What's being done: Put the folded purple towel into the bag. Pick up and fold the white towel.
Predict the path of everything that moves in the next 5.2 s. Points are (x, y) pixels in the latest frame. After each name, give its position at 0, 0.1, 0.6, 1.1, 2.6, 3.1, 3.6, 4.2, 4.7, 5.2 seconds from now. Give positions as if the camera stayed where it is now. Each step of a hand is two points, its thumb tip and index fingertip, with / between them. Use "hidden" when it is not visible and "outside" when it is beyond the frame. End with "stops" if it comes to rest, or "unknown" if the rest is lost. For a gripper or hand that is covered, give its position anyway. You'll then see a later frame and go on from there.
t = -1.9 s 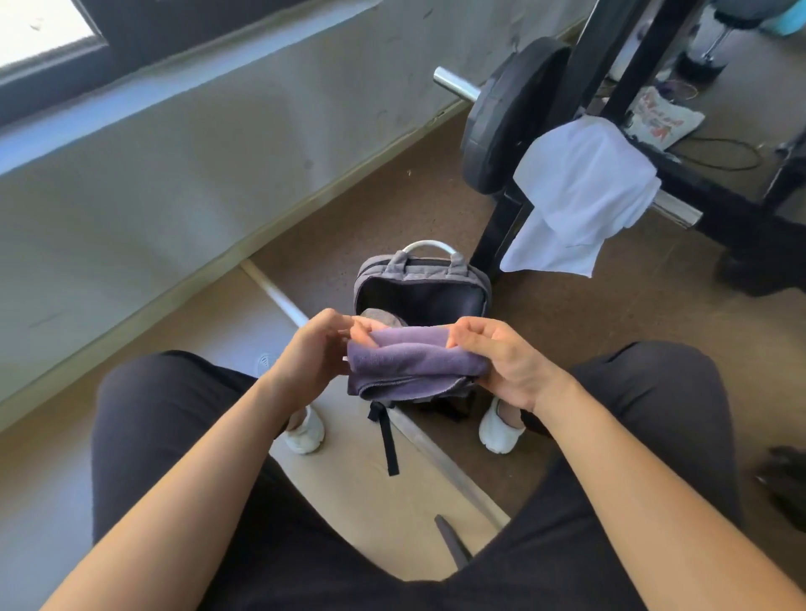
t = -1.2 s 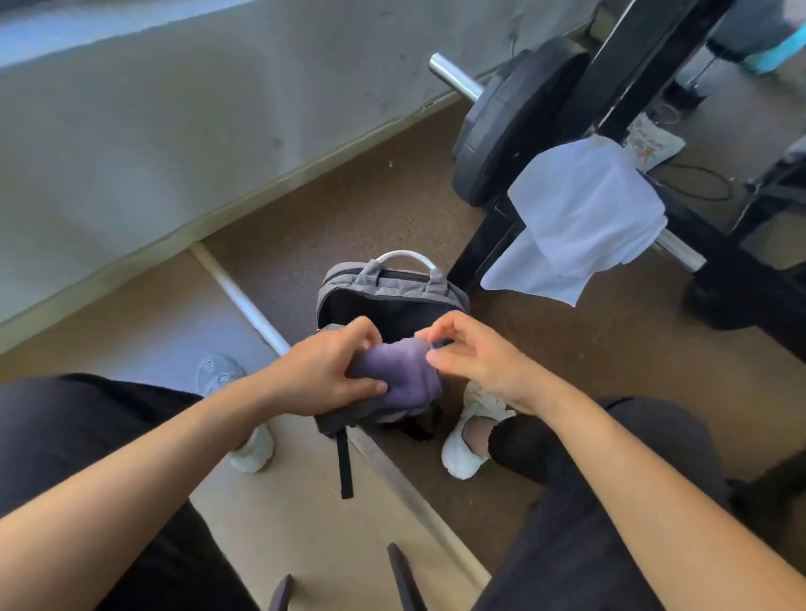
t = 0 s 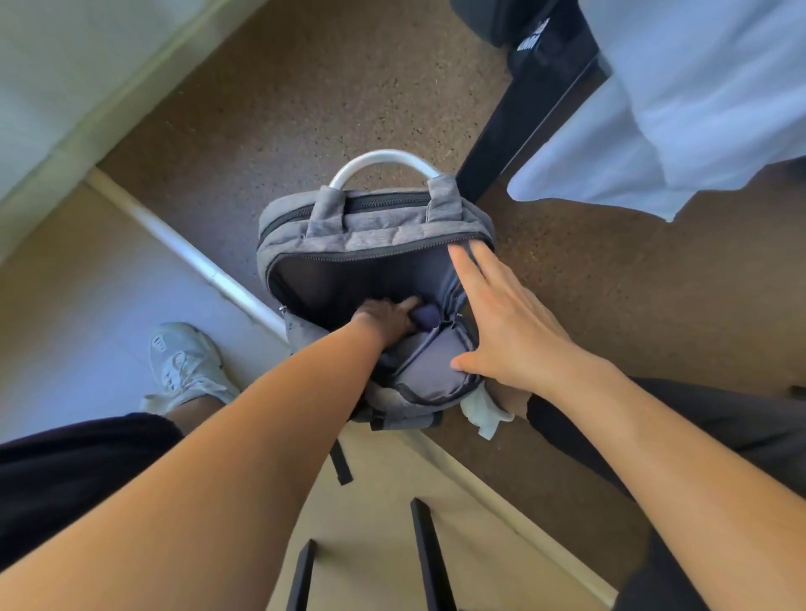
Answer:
purple towel: (424, 316) (425, 315) (431, 333) (431, 333) hidden hidden hidden hidden hidden hidden
white towel: (712, 82) (712, 82) (712, 82) (734, 19) (479, 216) (424, 423) outside (331, 542) (339, 528) (353, 519)
left hand: (396, 328)/(417, 319) (397, 336)/(414, 323) (438, 328)/(456, 326) (744, 76)/outside (600, 5)/(636, 44) unknown
right hand: (449, 362)/(455, 237) (451, 355)/(454, 238) (474, 301)/(464, 276) outside outside (680, 479)/(648, 311) outside outside outside outside

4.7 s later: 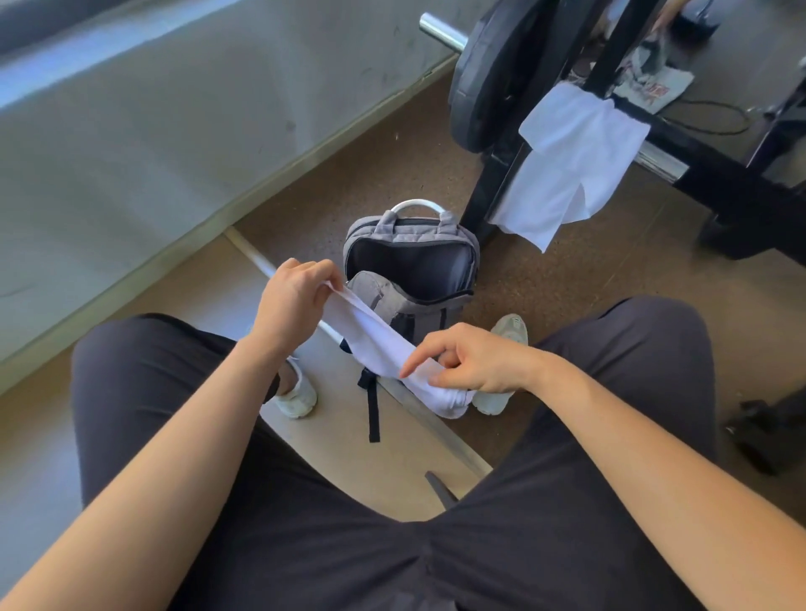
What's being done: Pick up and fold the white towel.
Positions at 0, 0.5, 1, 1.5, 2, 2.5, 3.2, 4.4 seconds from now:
white towel: (393, 353) (399, 359) (410, 335) (418, 285) (362, 324) (351, 301) (370, 278) (393, 240)
left hand: (316, 289)/(328, 290) (311, 293)/(322, 295) (317, 320)/(311, 337) (387, 335)/(385, 294) (322, 257)/(360, 281) (288, 239)/(338, 242) (280, 213)/(280, 221) (257, 181)/(273, 168)
right hand: (432, 376)/(399, 368) (427, 348)/(417, 317) (446, 281)/(449, 294) (453, 150)/(452, 165) (440, 324)/(443, 332) (408, 308)/(395, 316) (471, 224)/(468, 220) (519, 174)/(512, 154)

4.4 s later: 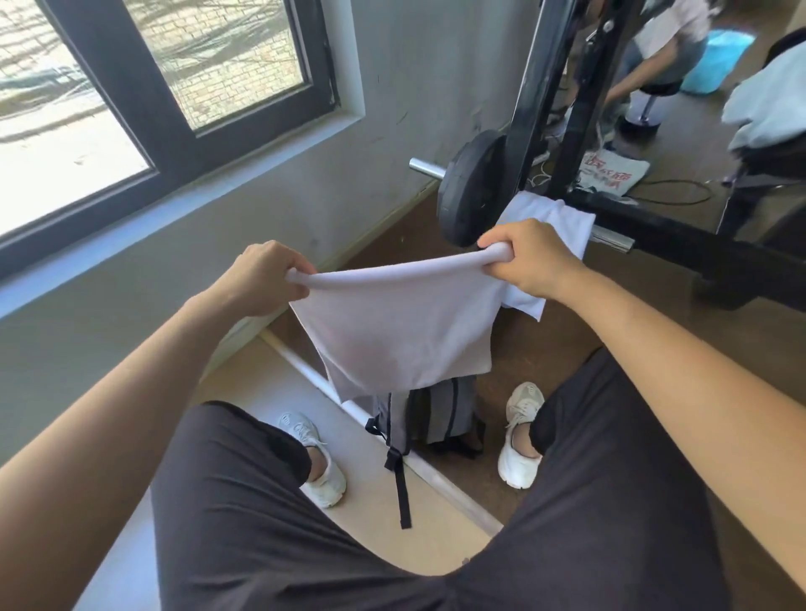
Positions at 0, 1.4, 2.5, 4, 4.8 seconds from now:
white towel: (401, 321) (418, 362) (413, 388) (403, 390) (402, 381)
left hand: (299, 290)/(310, 279) (360, 337)/(355, 351) (398, 354)/(405, 367) (363, 355)/(388, 365) (388, 348)/(408, 356)
right hand: (488, 264)/(482, 251) (478, 320)/(494, 340) (417, 374)/(423, 368) (427, 365)/(425, 374) (437, 332)/(412, 343)

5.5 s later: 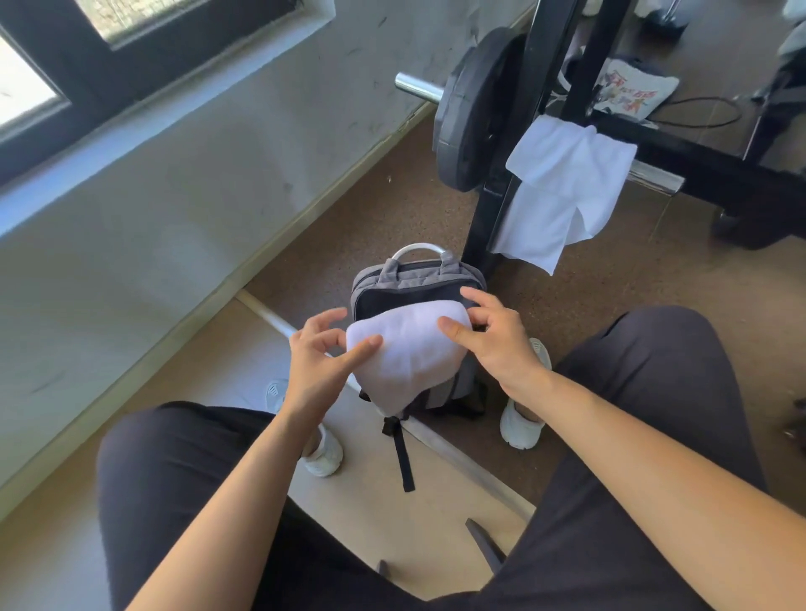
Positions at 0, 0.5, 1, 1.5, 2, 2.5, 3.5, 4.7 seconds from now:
white towel: (408, 350) (404, 347) (409, 357) (407, 348) (401, 345) (410, 338) (407, 353) (415, 290)
left hand: (379, 337)/(361, 360) (372, 334)/(371, 312) (380, 331)/(391, 348) (387, 360)/(383, 320) (380, 356)/(369, 308) (368, 350)/(390, 328) (388, 361)/(360, 346) (400, 304)/(410, 270)
right hand: (435, 318)/(444, 333) (453, 295)/(438, 299) (441, 325)/(429, 326) (442, 328)/(439, 309) (424, 348)/(414, 324) (442, 331)/(431, 291) (430, 346)/(450, 327) (458, 309)/(452, 299)

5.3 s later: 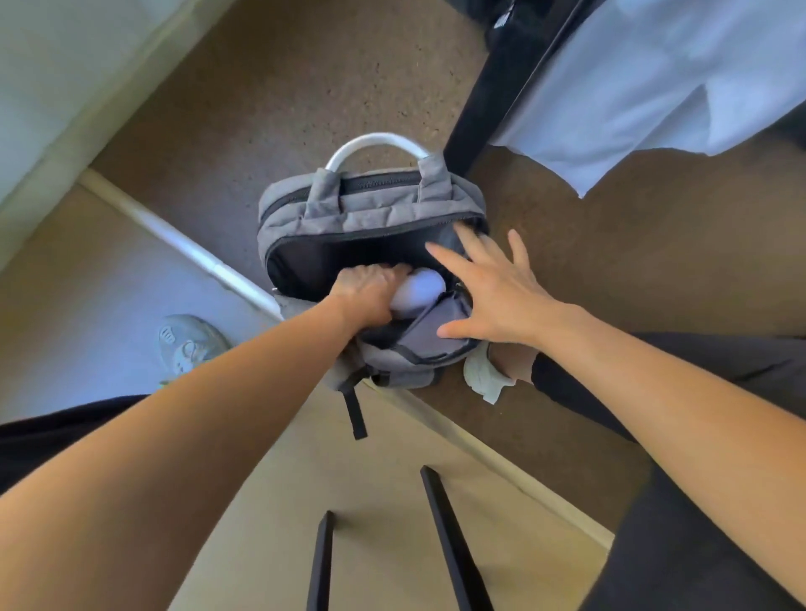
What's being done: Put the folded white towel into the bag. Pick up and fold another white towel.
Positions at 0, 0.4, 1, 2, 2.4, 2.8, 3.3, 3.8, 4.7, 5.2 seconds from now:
white towel: (416, 291) (416, 311) (421, 319) (406, 324) (406, 324) (406, 324) hidden hidden hidden hidden
white towel: (661, 76) (661, 76) (661, 76) (661, 76) (699, 4) (674, 32) (459, 291) (359, 468) (370, 465) (356, 429)
left hand: (388, 305)/(404, 268) (411, 342)/(415, 286) (405, 326)/(402, 306) (486, 178)/(502, 165) (734, 4)/outside (652, 33)/(610, 51) (439, 226)/(489, 253) (180, 454)/(203, 498) (198, 454)/(209, 467) (24, 453)/(38, 415)
right hand: (439, 328)/(433, 235) (431, 330)/(444, 327) (437, 351)/(466, 338) (607, 111)/(610, 117) (758, 70)/(759, 69) (638, 85)/(675, 133) (439, 523)/(486, 382) (431, 487)/(483, 573) (442, 513)/(478, 513) (506, 403)/(549, 436)

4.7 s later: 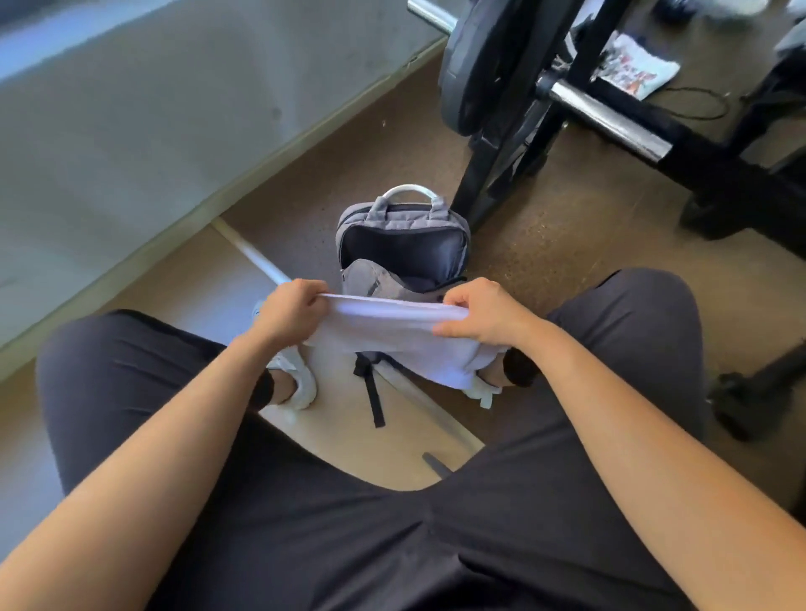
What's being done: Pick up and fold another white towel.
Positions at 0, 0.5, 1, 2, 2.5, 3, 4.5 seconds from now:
white towel: (397, 330) (386, 326) (407, 318) (402, 337) (411, 347) (406, 352) (451, 298)
left hand: (312, 302)/(315, 311) (230, 290)/(234, 281) (326, 266)/(323, 282) (391, 299)/(407, 290) (396, 282)/(413, 298) (402, 295)/(412, 299) (375, 320)/(364, 334)
right hand: (436, 327)/(454, 327) (476, 311)/(499, 323) (460, 272)/(449, 251) (412, 289)/(419, 288) (403, 296)/(396, 292) (404, 297)/(396, 293) (527, 219)/(519, 219)

